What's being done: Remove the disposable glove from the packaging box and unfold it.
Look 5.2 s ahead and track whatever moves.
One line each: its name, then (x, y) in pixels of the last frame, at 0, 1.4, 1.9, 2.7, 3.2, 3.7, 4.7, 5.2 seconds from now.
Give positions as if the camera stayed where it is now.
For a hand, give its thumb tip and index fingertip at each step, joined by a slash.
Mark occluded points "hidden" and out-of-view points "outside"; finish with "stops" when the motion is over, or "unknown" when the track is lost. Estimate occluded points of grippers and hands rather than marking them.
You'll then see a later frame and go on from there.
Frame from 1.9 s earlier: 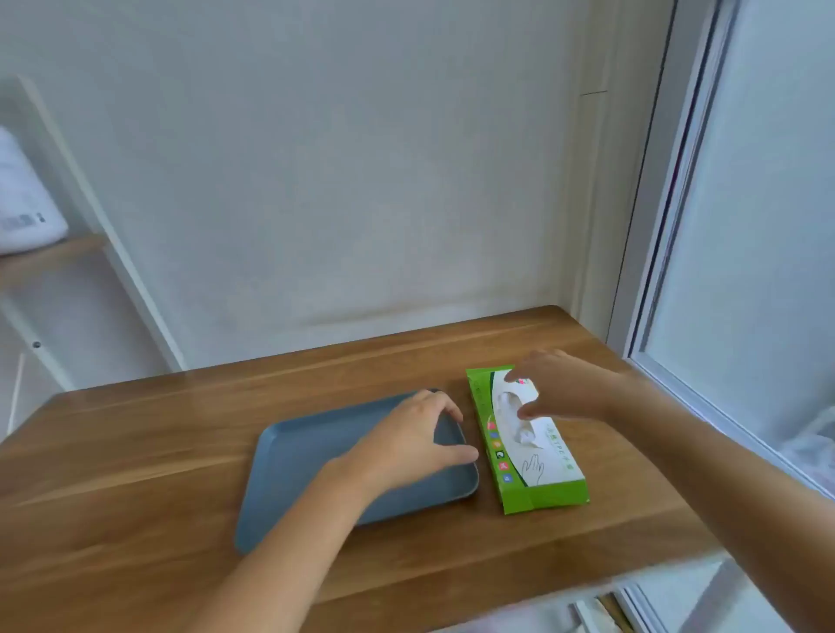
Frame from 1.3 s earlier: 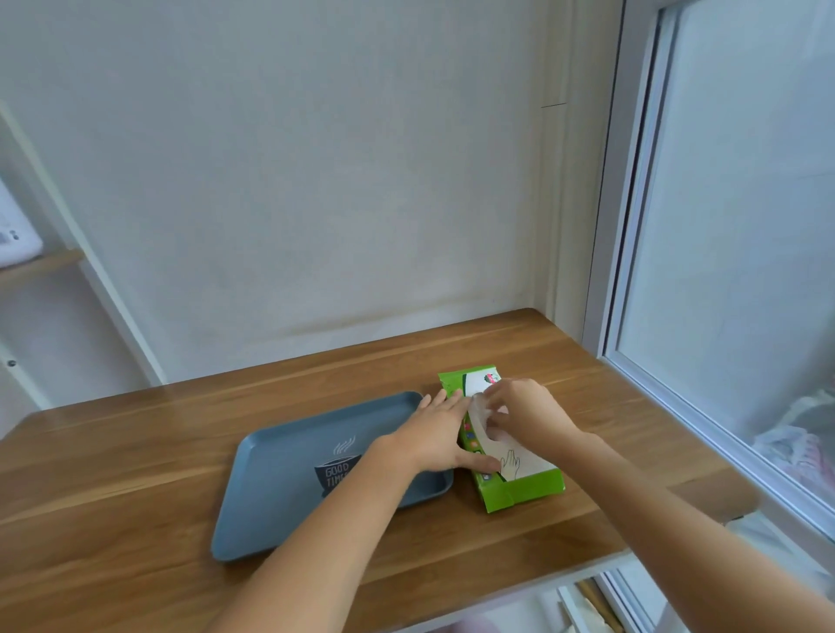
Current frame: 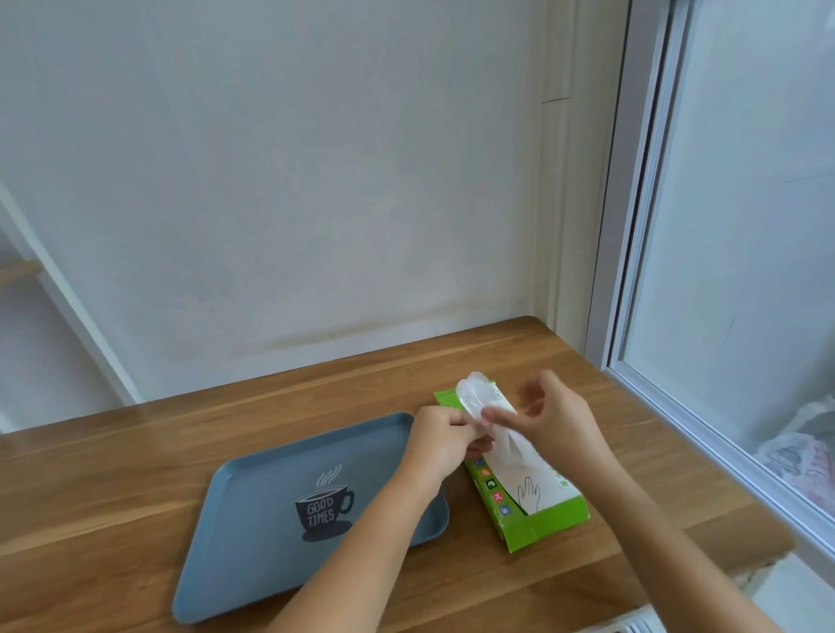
green and white glove box: (511, 467) (511, 467) (511, 467) (511, 467) (484, 433) (496, 434) (504, 437) (505, 437)
clear disposable plastic glove: (488, 411) (472, 403) (479, 407) (491, 402) (503, 395) (517, 384) (528, 401) (528, 392)
left hand: (486, 424)/(491, 435) (479, 403)/(487, 400) (478, 409)/(497, 419) (489, 405)/(500, 413) (543, 456)/(477, 368) (541, 444)/(494, 382) (555, 457)/(509, 388) (549, 452)/(492, 390)
right hand: (480, 412)/(512, 401) (509, 430)/(487, 422) (477, 424)/(480, 427) (482, 436)/(490, 447) (500, 409)/(511, 431) (516, 402)/(522, 420) (507, 417)/(536, 423) (529, 392)/(528, 412)

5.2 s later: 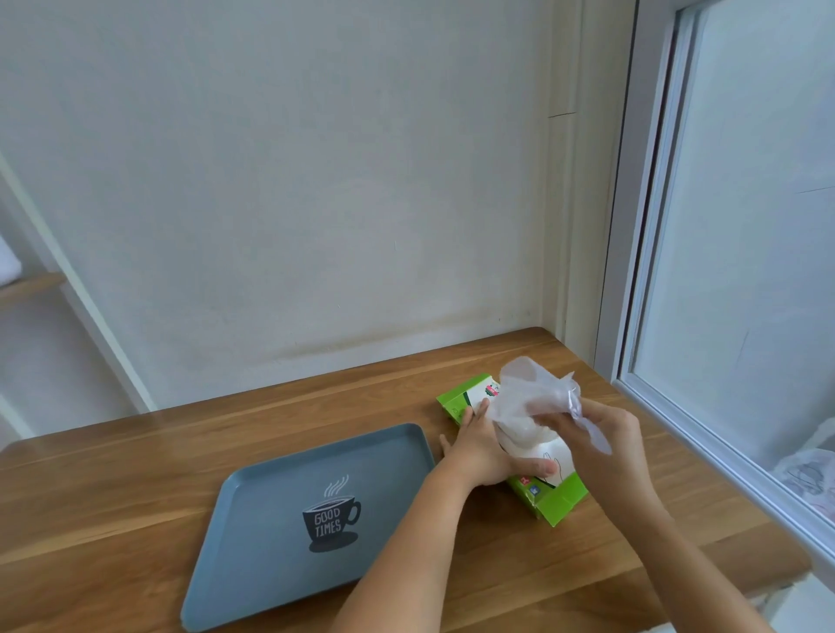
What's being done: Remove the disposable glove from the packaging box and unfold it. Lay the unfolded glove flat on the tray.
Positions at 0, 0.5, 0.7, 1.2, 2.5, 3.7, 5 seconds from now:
clear disposable plastic glove: (535, 405) (537, 389) (483, 418) (384, 472) (331, 523) (337, 511) (325, 516)
left hand: (557, 465)/(499, 402) (460, 433)/(485, 397) (419, 359)/(437, 344) (319, 444)/(321, 367) (344, 497)/(349, 475) (328, 474)/(311, 446) (525, 488)/(518, 428)
right hand: (535, 404)/(535, 424) (509, 351)/(506, 363) (447, 394)/(441, 393) (358, 477)/(339, 468) (365, 466)/(373, 452) (416, 452)/(410, 417) (559, 440)/(561, 441)

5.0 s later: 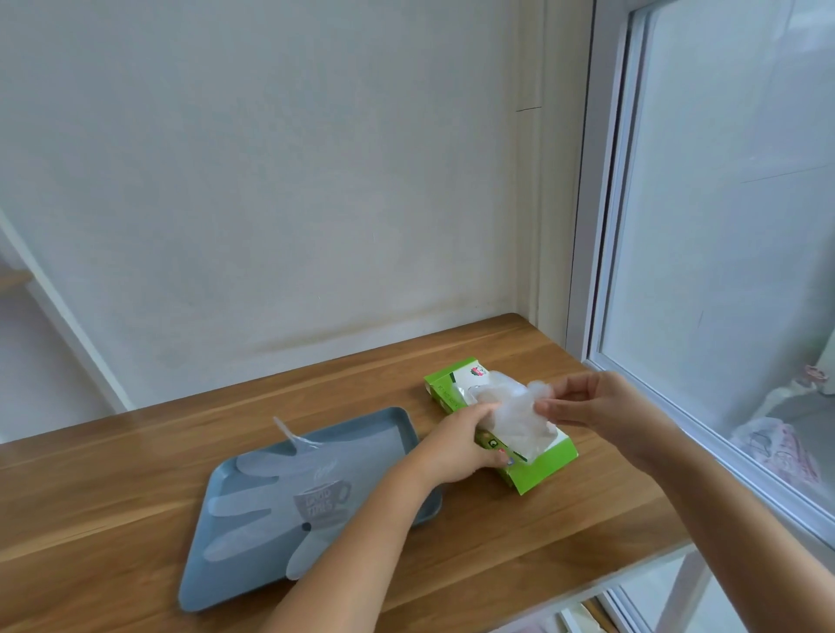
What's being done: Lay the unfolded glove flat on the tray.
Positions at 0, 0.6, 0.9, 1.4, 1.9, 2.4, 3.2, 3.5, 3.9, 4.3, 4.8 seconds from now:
clear disposable plastic glove: (519, 418) (522, 431) (531, 410) (541, 338) (479, 323) (390, 397) (317, 476) (307, 449) (216, 385) (232, 419) (290, 472)
left hand: (505, 459)/(497, 405) (507, 430)/(501, 427) (496, 425)/(475, 387) (565, 459)/(557, 437) (392, 321)/(405, 328) (374, 396)/(374, 413) (301, 415)/(307, 411) (250, 411)/(261, 408) (161, 334)/(172, 329) (220, 449)/(228, 433) (305, 531)/(291, 524)
right hand: (534, 410)/(536, 411) (519, 423)/(526, 425) (566, 362)/(554, 377) (558, 256)/(553, 281) (491, 241)/(486, 269) (391, 296)/(399, 329) (298, 383)/(312, 388) (337, 351)/(336, 357) (301, 327)/(294, 321) (351, 402)/(331, 407) (378, 465)/(375, 462)

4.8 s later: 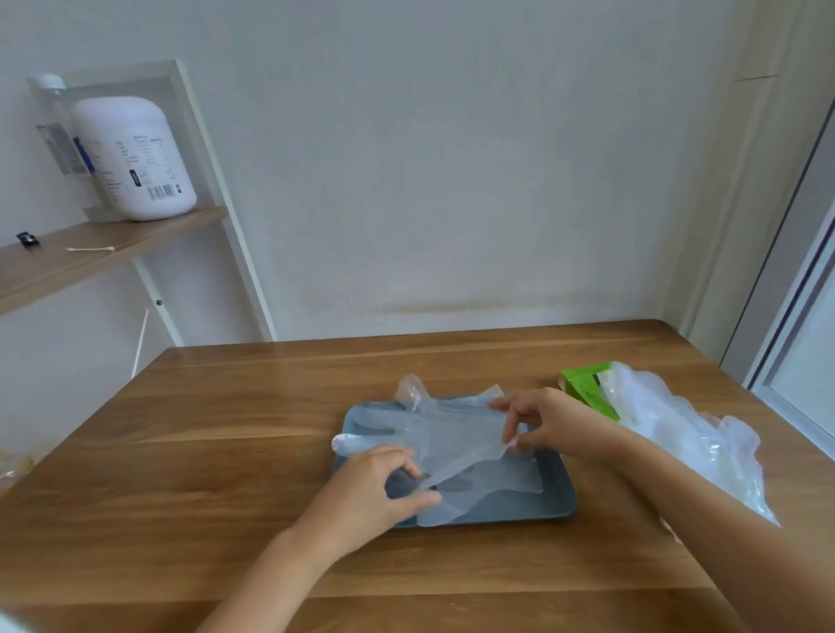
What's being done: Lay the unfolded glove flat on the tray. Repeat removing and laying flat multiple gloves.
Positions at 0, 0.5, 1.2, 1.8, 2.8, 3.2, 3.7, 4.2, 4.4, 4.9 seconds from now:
clear disposable plastic glove: (437, 433) (449, 442) (445, 447) (459, 454) (471, 466) stops
clear disposable plastic glove: hidden hidden (689, 453) (689, 453) (692, 461) (735, 369) (663, 374) (721, 435) (621, 428) (438, 398)
left hand: (441, 492)/(424, 480) (460, 436)/(461, 414) (476, 496)/(442, 408) (470, 469)/(425, 396) (670, 504)/(664, 498) (675, 421)/(624, 397) (694, 361)/(642, 291) (596, 344)/(586, 349) (620, 363)/(624, 357) (426, 365)/(428, 362)
right hand: (508, 448)/(507, 444) (505, 459)/(507, 459) (469, 449)/(459, 414) (510, 467)/(509, 415) (717, 441)/(725, 428) (737, 276)/(732, 293) (639, 301)/(631, 317) (558, 285)/(553, 294) (515, 282)/(529, 294) (469, 317)/(467, 310)

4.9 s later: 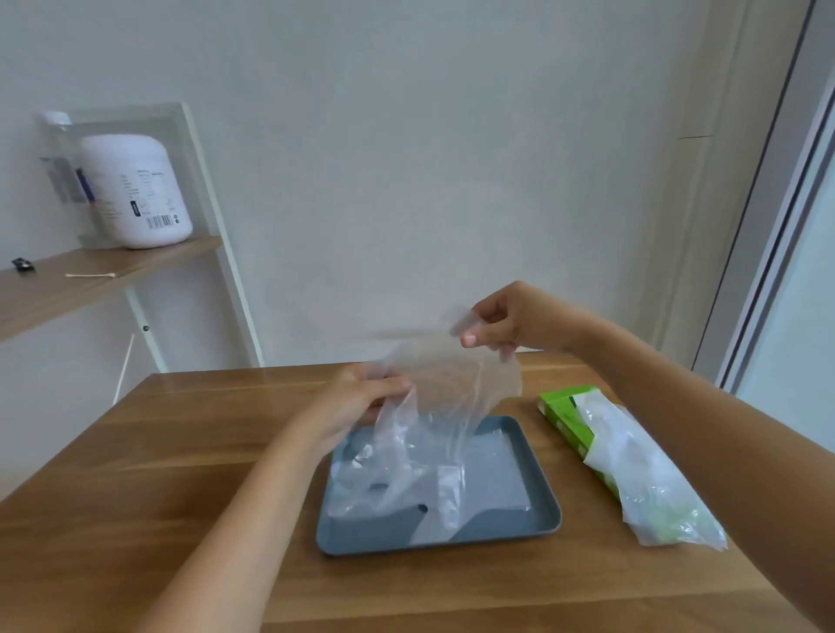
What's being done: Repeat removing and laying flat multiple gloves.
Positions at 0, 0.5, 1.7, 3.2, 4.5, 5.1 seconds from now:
clear disposable plastic glove: (424, 418) (366, 411) (441, 469) (428, 473) (432, 467) (425, 466)
left hand: (413, 386)/(415, 384) (352, 384)/(356, 387) (384, 431)/(404, 424) (387, 432)/(375, 408) (406, 437)/(401, 435) (346, 403)/(345, 400)
right hand: (454, 341)/(452, 334) (414, 382)/(411, 375) (509, 449)/(487, 453) (445, 480)/(450, 437) stops

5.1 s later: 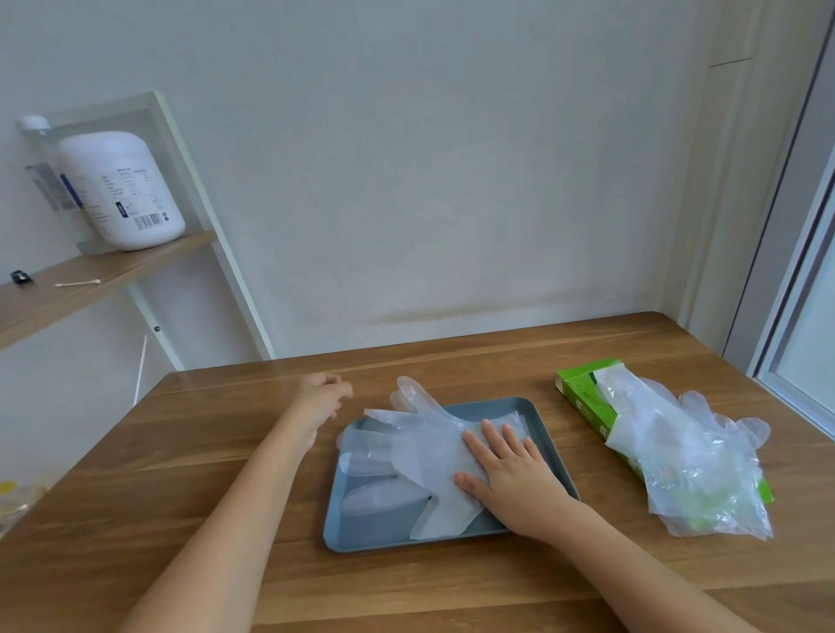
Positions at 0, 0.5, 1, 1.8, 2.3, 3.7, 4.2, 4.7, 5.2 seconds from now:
clear disposable plastic glove: (437, 454) (445, 455) (447, 455) (450, 456) (454, 459) (439, 453) (439, 460) (458, 459) (445, 469)
left hand: (351, 394)/(349, 391) (432, 490)/(440, 470) (435, 461)/(437, 449) (452, 431)/(436, 442) (438, 442)/(416, 427) (472, 477)/(470, 466) (403, 451)/(395, 428) (449, 458)/(405, 420) (658, 486)/(640, 429)
right hand: (459, 470)/(464, 424) (459, 470)/(466, 423) (459, 470)/(466, 424) (461, 468)/(468, 423) (460, 468)/(467, 423) (465, 471)/(468, 424) (459, 470)/(466, 424) (490, 477)/(510, 426) (679, 470)/(673, 456)

